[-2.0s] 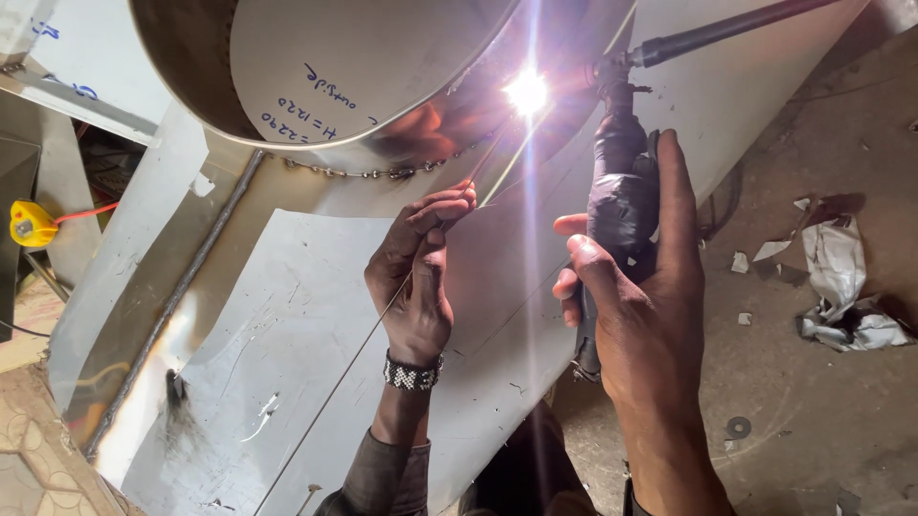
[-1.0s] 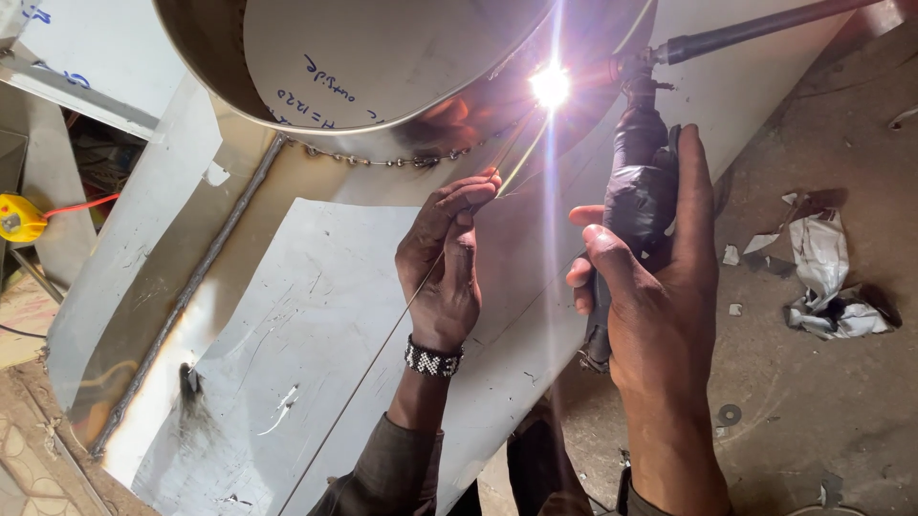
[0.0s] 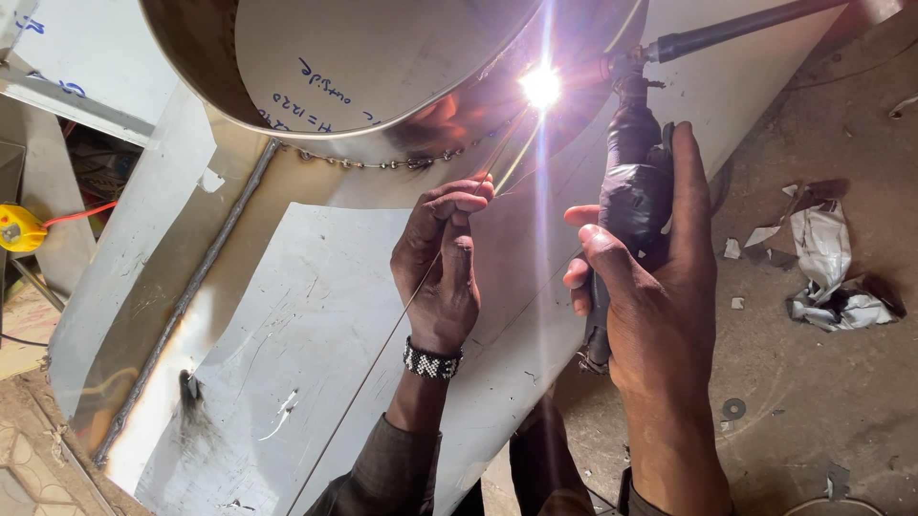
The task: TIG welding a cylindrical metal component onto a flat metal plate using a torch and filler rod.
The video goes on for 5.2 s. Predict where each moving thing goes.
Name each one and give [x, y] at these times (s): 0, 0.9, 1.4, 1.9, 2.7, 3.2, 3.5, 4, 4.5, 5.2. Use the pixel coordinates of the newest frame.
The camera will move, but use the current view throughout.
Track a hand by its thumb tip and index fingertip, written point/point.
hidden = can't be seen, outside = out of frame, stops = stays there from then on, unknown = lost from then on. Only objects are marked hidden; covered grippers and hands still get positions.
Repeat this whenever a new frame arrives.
black taped TIG welding torch: [635, 179] [631, 180] [631, 182] [630, 183] [626, 187] [621, 191] [618, 193] [615, 195] stops
left hand: [454, 220]/[486, 211] [456, 219]/[484, 209] [458, 213]/[487, 204] [451, 231]/[484, 200] [442, 226]/[478, 210] [429, 226]/[474, 211] stops
right hand: [591, 229]/[680, 131] [590, 230]/[674, 128] [590, 233]/[678, 131] [588, 232]/[676, 131] [583, 236]/[673, 137] [576, 239]/[668, 139] [574, 238]/[666, 145] [572, 242]/[662, 147] stops

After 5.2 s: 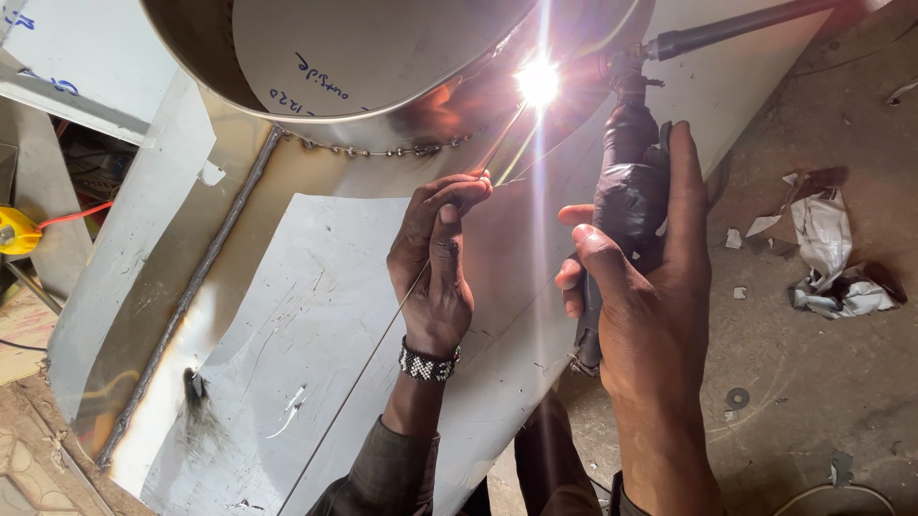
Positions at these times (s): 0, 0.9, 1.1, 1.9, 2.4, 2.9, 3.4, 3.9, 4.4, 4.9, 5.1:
black taped TIG welding torch: [631, 179] [630, 180] [629, 179] [625, 182] [623, 184] [619, 186] [617, 187] [618, 192] [615, 194] stops
thin metal filler rod: [400, 310] [399, 311] [398, 311] [391, 317] [393, 317] [392, 317] [392, 315] [390, 318] [383, 320] stops
left hand: [439, 213]/[485, 194] [446, 206]/[484, 201] [445, 208]/[484, 199] [432, 218]/[478, 199] [435, 216]/[479, 209] [430, 224]/[477, 205] [423, 221]/[474, 202] [429, 224]/[470, 215] [413, 230]/[466, 210] [416, 230]/[461, 221] [419, 228]/[463, 220]
right hand: [587, 228]/[678, 128] [585, 231]/[679, 129] [587, 233]/[677, 129] [580, 234]/[672, 129] [578, 236]/[670, 134] [575, 235]/[666, 135] [572, 237]/[664, 137] [569, 241]/[665, 141] [567, 243]/[662, 143] stops

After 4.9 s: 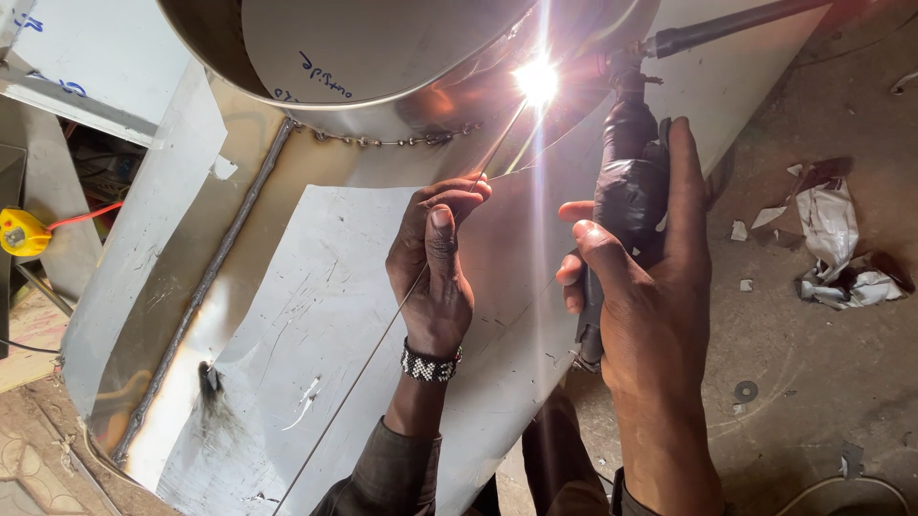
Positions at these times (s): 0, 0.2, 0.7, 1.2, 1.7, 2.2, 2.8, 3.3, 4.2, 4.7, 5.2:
black taped TIG welding torch: [630, 175] [628, 175] [629, 176] [628, 176] [625, 177] [622, 180] [623, 182] [620, 184] [615, 187] stops
left hand: [434, 212]/[477, 204] [437, 211]/[480, 203] [445, 210]/[484, 198] [428, 222]/[481, 191] [430, 214]/[474, 213] [435, 221]/[477, 204] [415, 224]/[474, 202] [417, 224]/[478, 203] [425, 219]/[472, 223] [433, 218]/[475, 218] [434, 219]/[477, 218]
right hand: [586, 223]/[675, 122] [586, 225]/[674, 124] [585, 225]/[675, 123] [582, 225]/[673, 121] [581, 227]/[671, 124] [577, 228]/[665, 123] [577, 231]/[666, 128] [575, 233]/[664, 131] [569, 234]/[657, 134] stops

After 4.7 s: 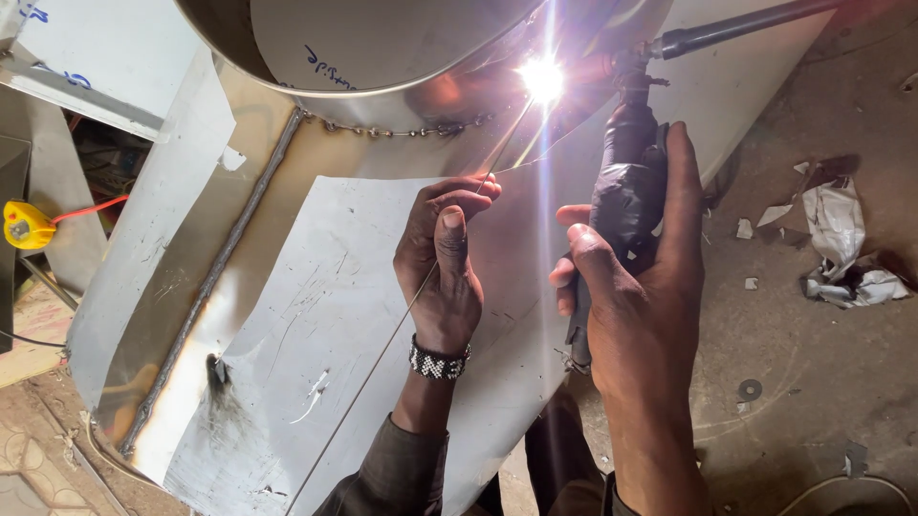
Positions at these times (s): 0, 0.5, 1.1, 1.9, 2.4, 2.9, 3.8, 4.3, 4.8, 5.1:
black taped TIG welding torch: [628, 179] [628, 179] [631, 179] [628, 181] [630, 183] [626, 187] [610, 188] [603, 193] stops
thin metal filler rod: [410, 305] [412, 305] [411, 306] [411, 306] [413, 304] [401, 309] [364, 310] [360, 310] stops
left hand: [447, 210]/[488, 210] [448, 210]/[490, 210] [439, 217]/[490, 201] [441, 213]/[490, 202] [447, 210]/[490, 198] [436, 214]/[481, 210] [421, 214]/[464, 201] [402, 217]/[461, 199] stops
right hand: [583, 228]/[676, 129] [581, 230]/[678, 132] [582, 230]/[679, 131] [580, 232]/[676, 130] [584, 232]/[679, 135] [582, 232]/[677, 142] [562, 235]/[665, 144] [556, 239]/[657, 150] stops

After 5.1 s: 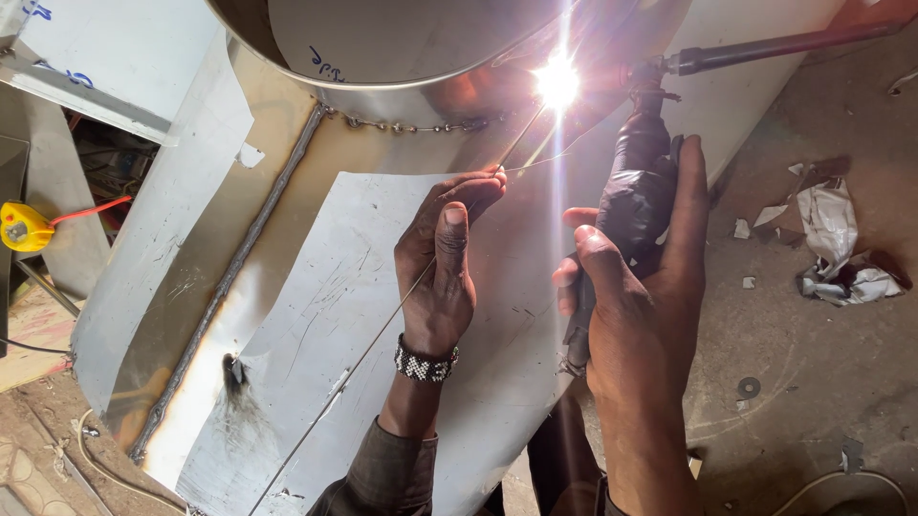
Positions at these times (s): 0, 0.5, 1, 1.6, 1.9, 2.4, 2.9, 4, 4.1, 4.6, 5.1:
black taped TIG welding torch: [638, 186] [633, 190] [631, 190] [619, 195] [609, 197] [616, 198] [626, 195] [603, 195] stops
thin metal filler rod: [397, 308] [396, 312] [376, 314] [333, 299] [328, 297] [343, 296] [352, 290] [339, 288] [340, 288] [336, 287] [344, 285]
left hand: [450, 208]/[499, 191] [455, 207]/[493, 203] [419, 218]/[490, 185] [400, 206]/[457, 193] [379, 200]/[452, 193] [390, 204]/[459, 193] [399, 204]/[465, 204] [400, 198]/[450, 200] [401, 198]/[450, 200] [386, 197]/[452, 194] [397, 195]/[457, 191]
right hand: [593, 230]/[693, 143] [587, 231]/[691, 150] [585, 231]/[689, 151] [571, 235]/[688, 148] [558, 235]/[661, 153] [567, 236]/[673, 158] [578, 236]/[685, 154] [551, 232]/[658, 155] stops

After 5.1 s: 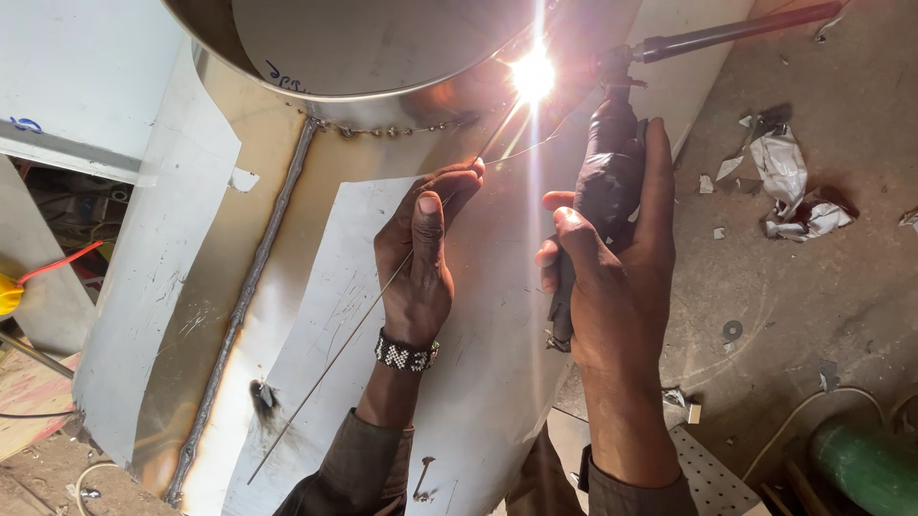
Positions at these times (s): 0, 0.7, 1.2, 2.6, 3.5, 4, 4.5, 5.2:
black taped TIG welding torch: [611, 169] [611, 170] [606, 169] [597, 175] [591, 177] stops
thin metal filler rod: [383, 291] [381, 286] [374, 288] [363, 288] [358, 284] stops
left hand: [424, 197]/[474, 186] [417, 199]/[465, 176] [422, 197]/[465, 192] [403, 201]/[448, 192] [388, 205]/[447, 189] [399, 205]/[441, 203] [388, 209]/[443, 196] [382, 209]/[439, 197]
right hand: [567, 212]/[655, 125] [571, 210]/[668, 128] [564, 210]/[648, 128] [552, 218]/[642, 137] [546, 214]/[642, 141] [549, 218]/[641, 141] stops

